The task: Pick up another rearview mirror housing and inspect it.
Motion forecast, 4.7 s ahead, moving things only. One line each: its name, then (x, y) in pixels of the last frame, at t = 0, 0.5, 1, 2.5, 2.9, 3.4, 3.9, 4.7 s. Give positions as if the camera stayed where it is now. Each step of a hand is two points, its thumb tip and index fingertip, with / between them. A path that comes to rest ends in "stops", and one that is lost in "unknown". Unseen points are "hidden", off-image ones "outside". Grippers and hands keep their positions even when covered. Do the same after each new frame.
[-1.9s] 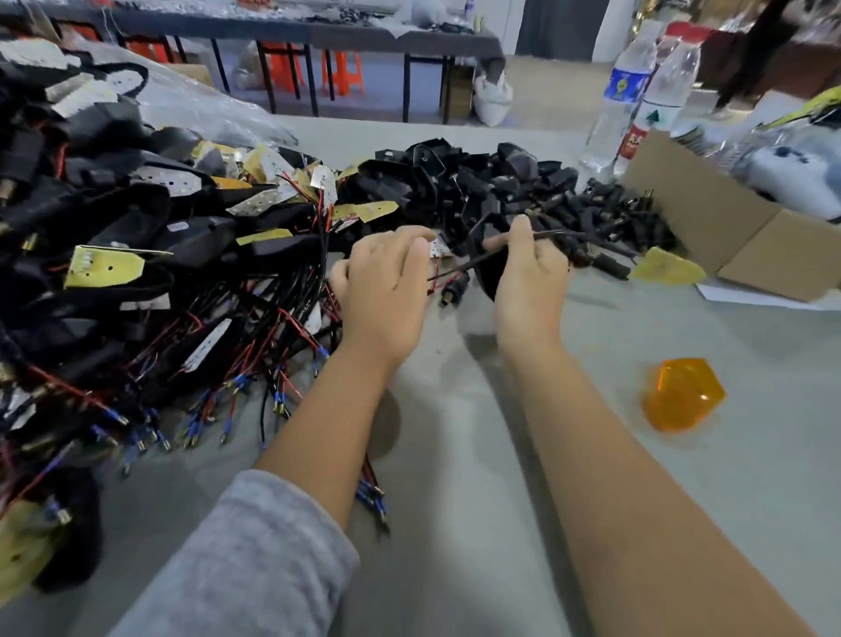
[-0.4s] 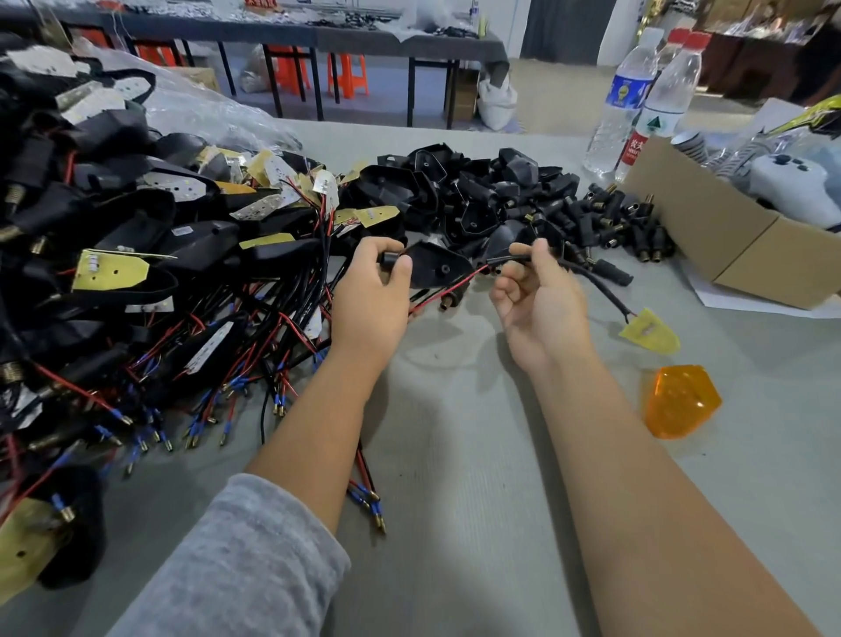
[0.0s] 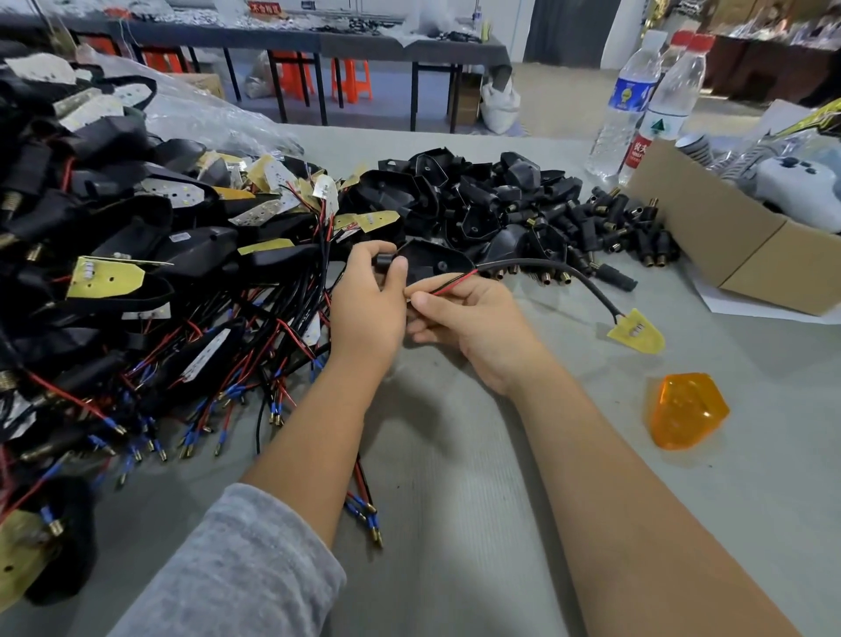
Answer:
black mirror housing: (431, 260) (423, 258) (437, 253) (461, 266) (453, 249) (454, 252) (393, 237) (431, 268)
yellow and white LED board with cable: (636, 332) (684, 331) (675, 328) (605, 323) (610, 299) (573, 288) (493, 261) (473, 265)
left hand: (395, 255)/(392, 245) (396, 258)/(396, 244) (433, 272)/(403, 222) (430, 261)/(445, 238) (400, 241)/(412, 228) (401, 247)/(423, 240) (320, 233)/(337, 228) (394, 240)/(408, 238)
right hand: (414, 301)/(404, 295) (468, 260)/(462, 256) (458, 262)/(457, 257) (491, 248)/(482, 258) (475, 251)/(484, 268) (454, 260)/(460, 262) (487, 257)/(479, 255) (488, 257)/(463, 260)

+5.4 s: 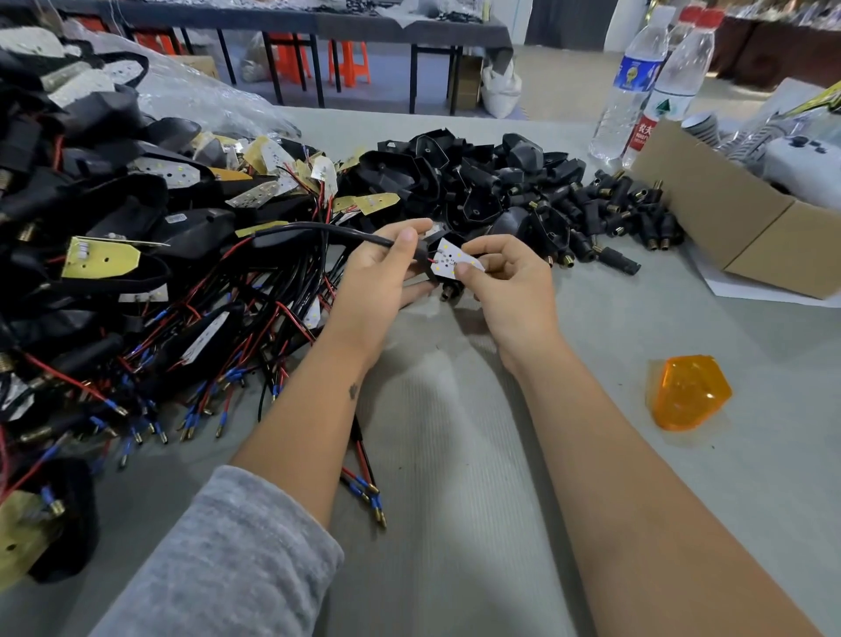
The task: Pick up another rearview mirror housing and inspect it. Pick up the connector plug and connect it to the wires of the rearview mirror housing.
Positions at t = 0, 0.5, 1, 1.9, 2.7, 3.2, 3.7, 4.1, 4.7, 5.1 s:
black mirror housing: (440, 250) (464, 253) (426, 306) (444, 412) (483, 448) (516, 472) (512, 478) (481, 508) (483, 517) (484, 520)
yellow and white LED board with cable: (455, 260) (455, 260) (421, 307) (440, 408) (486, 460) (525, 491) (525, 494) (487, 529) (489, 535) (491, 538)
black cylindrical connector plug: (451, 290) (451, 290) (451, 290) (451, 290) (451, 287) (450, 285) (453, 286) (474, 266) (496, 235) (492, 240)
left hand: (410, 232)/(437, 225) (399, 225)/(431, 228) (388, 229)/(412, 232) (509, 334)/(515, 366) (398, 231)/(433, 239) (393, 247)/(394, 232) (388, 268)/(403, 249) (401, 247)/(416, 252) (430, 269)/(443, 270) (456, 267)/(460, 274)
right hand: (458, 268)/(461, 250) (457, 256)/(492, 228) (428, 293)/(450, 311) (476, 244)/(459, 227) (441, 271)/(429, 266) (461, 269)/(441, 264) (441, 294)/(436, 270) (449, 262)/(452, 258) (501, 231)/(500, 223) (497, 234)/(493, 232)

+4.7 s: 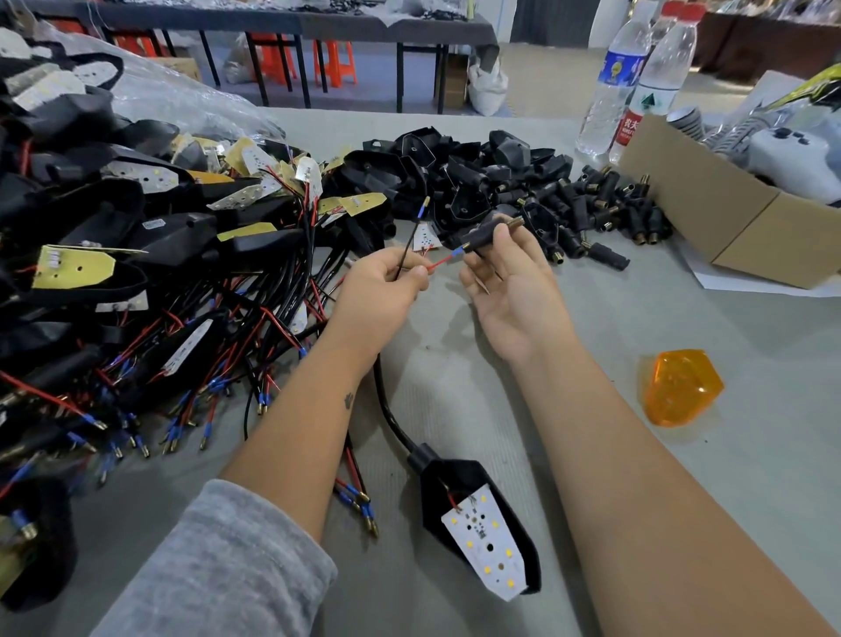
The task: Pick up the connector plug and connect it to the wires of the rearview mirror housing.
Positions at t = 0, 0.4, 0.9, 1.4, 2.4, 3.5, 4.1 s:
black mirror housing: (478, 521) (480, 524) (478, 526) (484, 531) (485, 530) (488, 537) (489, 537)
black cylindrical connector plug: (484, 235) (480, 240) (480, 241) (478, 238) (474, 235) (449, 250) (448, 254)
left hand: (418, 270)/(432, 272) (444, 268)/(449, 275) (410, 262)/(424, 264) (421, 264)/(432, 265) (419, 257)/(420, 271) (404, 260)/(415, 265) (420, 258)/(422, 250)
right hand: (489, 230)/(488, 222) (486, 233)/(481, 231) (484, 234)/(464, 238) (482, 232)/(469, 231) (474, 227)/(464, 210) (441, 254)/(437, 233) (466, 234)/(435, 238)

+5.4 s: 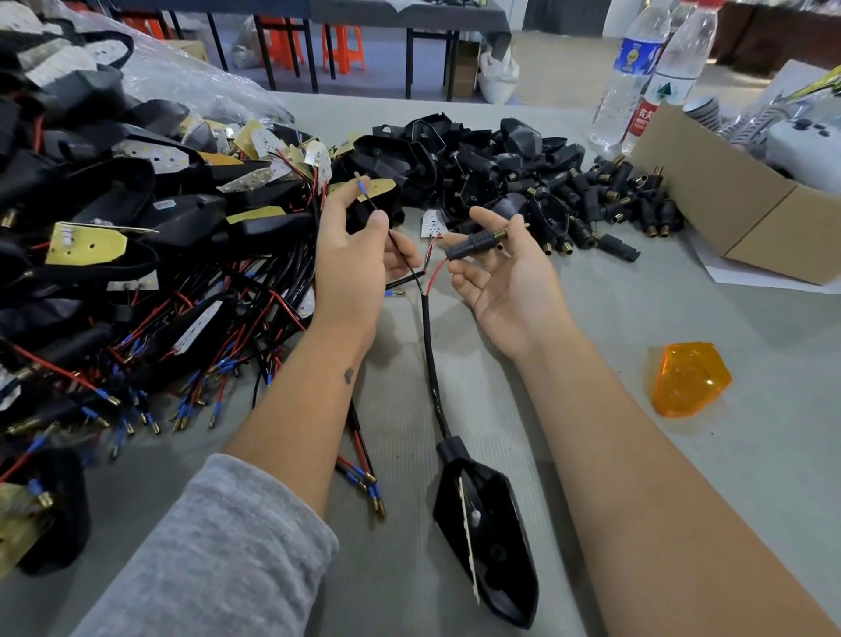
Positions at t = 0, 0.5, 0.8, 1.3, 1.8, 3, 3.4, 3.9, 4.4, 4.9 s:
black mirror housing: (489, 536) (484, 533) (507, 550) (525, 529) (542, 534) (550, 549) (551, 544) (538, 533) (545, 544) (548, 544)
yellow and white LED board with cable: (469, 539) (469, 513) (492, 533) (507, 511) (518, 518) (527, 537) (527, 534) (515, 519) (522, 534) (524, 534)
left hand: (375, 216)/(377, 181) (408, 235)/(433, 224) (424, 247)/(434, 236) (420, 255)/(437, 243) (430, 248)/(433, 245) (434, 255)/(438, 254) (428, 255)/(435, 253) (416, 243)/(424, 247) (431, 246)/(443, 258) (428, 244)/(433, 249)

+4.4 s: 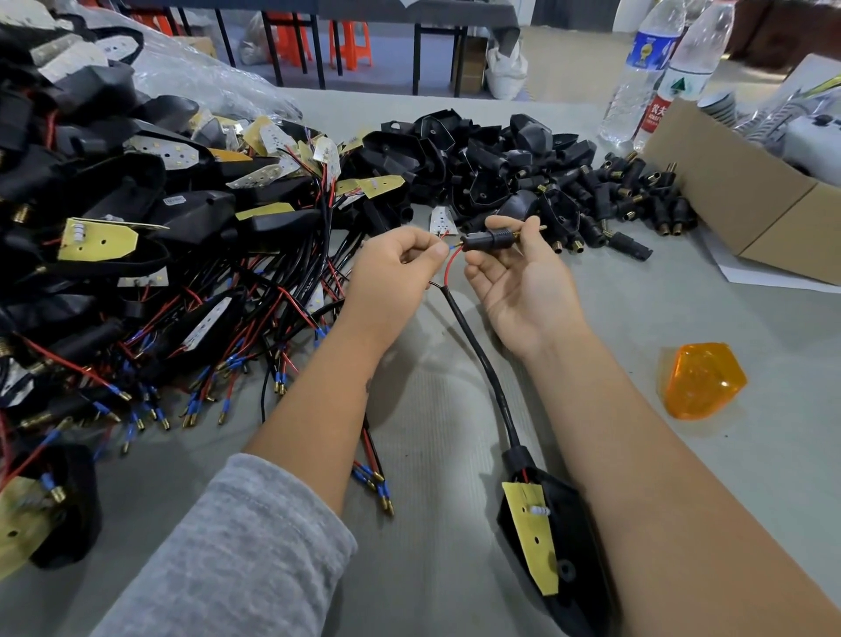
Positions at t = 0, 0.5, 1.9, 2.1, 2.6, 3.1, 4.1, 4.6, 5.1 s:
black mirror housing: (555, 545) (557, 545) (550, 545) (549, 550) (549, 547) (543, 544) (534, 527) (529, 522) (502, 486)
yellow and white LED board with cable: (531, 535) (533, 535) (526, 534) (525, 543) (525, 538) (520, 533) (512, 516) (517, 511) (489, 472)
black cylindrical connector plug: (489, 239) (474, 240) (470, 239) (467, 240) (467, 239) (481, 235) (488, 235) (482, 247) (498, 241)
left hand: (441, 243)/(452, 256) (438, 241)/(442, 247) (413, 237)/(421, 249) (430, 236)/(437, 254) (426, 234)/(431, 254) (442, 244)/(441, 251) (456, 253)/(460, 259) (455, 273)/(466, 270) (467, 277)/(463, 258)
right hand: (528, 218)/(486, 224) (509, 217)/(473, 223) (506, 216)/(469, 217) (501, 218)/(463, 217) (462, 239)/(469, 224) (476, 231)/(484, 223) (489, 218)/(488, 226) (474, 228)/(476, 233) (493, 222)/(494, 226)

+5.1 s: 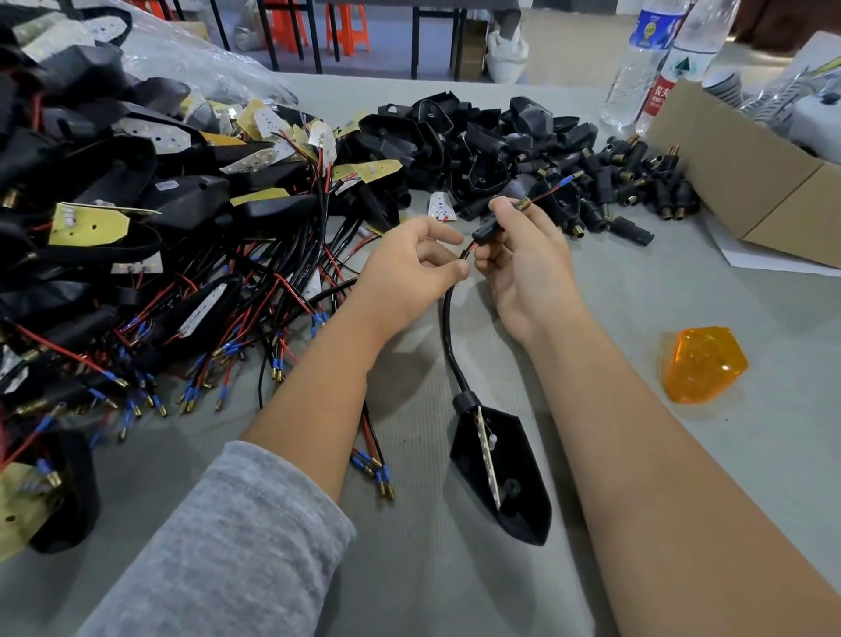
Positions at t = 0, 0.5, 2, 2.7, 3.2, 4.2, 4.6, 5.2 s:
black mirror housing: (501, 470) (486, 446) (445, 462) (428, 443) (401, 434) (411, 390) (415, 352) (417, 337)
yellow and white LED board with cable: (488, 457) (479, 436) (436, 452) (423, 433) (393, 426) (407, 387) (412, 349) (418, 329)
black cylindrical connector plug: (497, 225) (482, 224) (477, 229) (485, 230) (478, 229) (479, 226) (501, 213) (490, 218)
left hand: (465, 262)/(461, 242) (458, 245)/(441, 219) (447, 244)/(445, 220) (452, 250)/(458, 248) (448, 236)/(454, 248) (456, 241)/(467, 259) (458, 247)/(470, 272) (459, 249)/(468, 280)
right hand: (492, 205)/(493, 210) (480, 208)/(479, 211) (475, 230)/(472, 212) (478, 219)/(481, 219) (472, 219)/(474, 213) (475, 210)/(468, 220) (505, 199)/(495, 204) (496, 202)/(485, 205)

